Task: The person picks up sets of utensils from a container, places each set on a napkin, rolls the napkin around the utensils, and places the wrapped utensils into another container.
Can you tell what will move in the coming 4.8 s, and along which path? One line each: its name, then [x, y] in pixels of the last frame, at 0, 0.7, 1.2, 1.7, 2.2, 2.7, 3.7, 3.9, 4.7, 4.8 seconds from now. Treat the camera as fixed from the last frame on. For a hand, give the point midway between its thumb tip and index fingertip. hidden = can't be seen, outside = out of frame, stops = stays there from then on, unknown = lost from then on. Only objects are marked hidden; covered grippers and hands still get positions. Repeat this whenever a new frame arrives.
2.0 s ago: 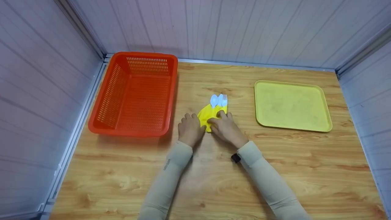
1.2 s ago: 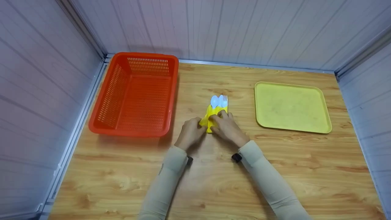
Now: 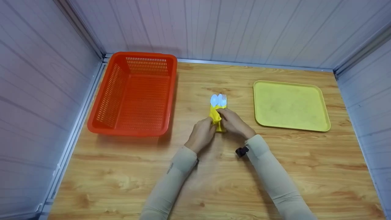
left hand: [213, 124] [217, 125] [218, 128] [216, 124] [217, 124] [212, 116] [219, 122] stops
right hand: [216, 113] [218, 112] [221, 120] [224, 122] [224, 125] [224, 125] [225, 125] [225, 126] [227, 126] [228, 128]

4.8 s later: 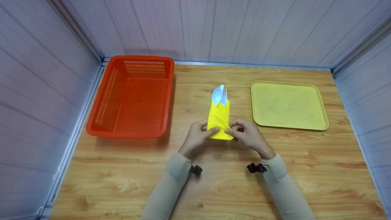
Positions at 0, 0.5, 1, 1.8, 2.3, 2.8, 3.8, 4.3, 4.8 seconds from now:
yellow napkin with light blue plastic utensils: [219, 114] [220, 122] [218, 120] [212, 117] [216, 116] [219, 117] stops
left hand: [217, 124] [217, 131] [217, 132] [216, 127] [218, 127] stops
right hand: [225, 129] [227, 140] [230, 138] [224, 127] [225, 129] [226, 134] stops

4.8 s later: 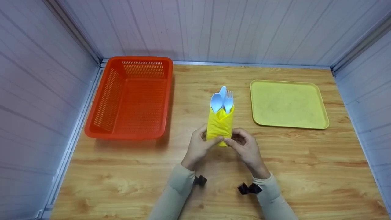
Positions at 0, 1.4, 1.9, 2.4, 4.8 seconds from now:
yellow napkin with light blue plastic utensils: [221, 119] [150, 81] [149, 85] [154, 90] hidden
left hand: [220, 129] [149, 90] [145, 94] [150, 97] unknown
right hand: [224, 135] [233, 137] stops

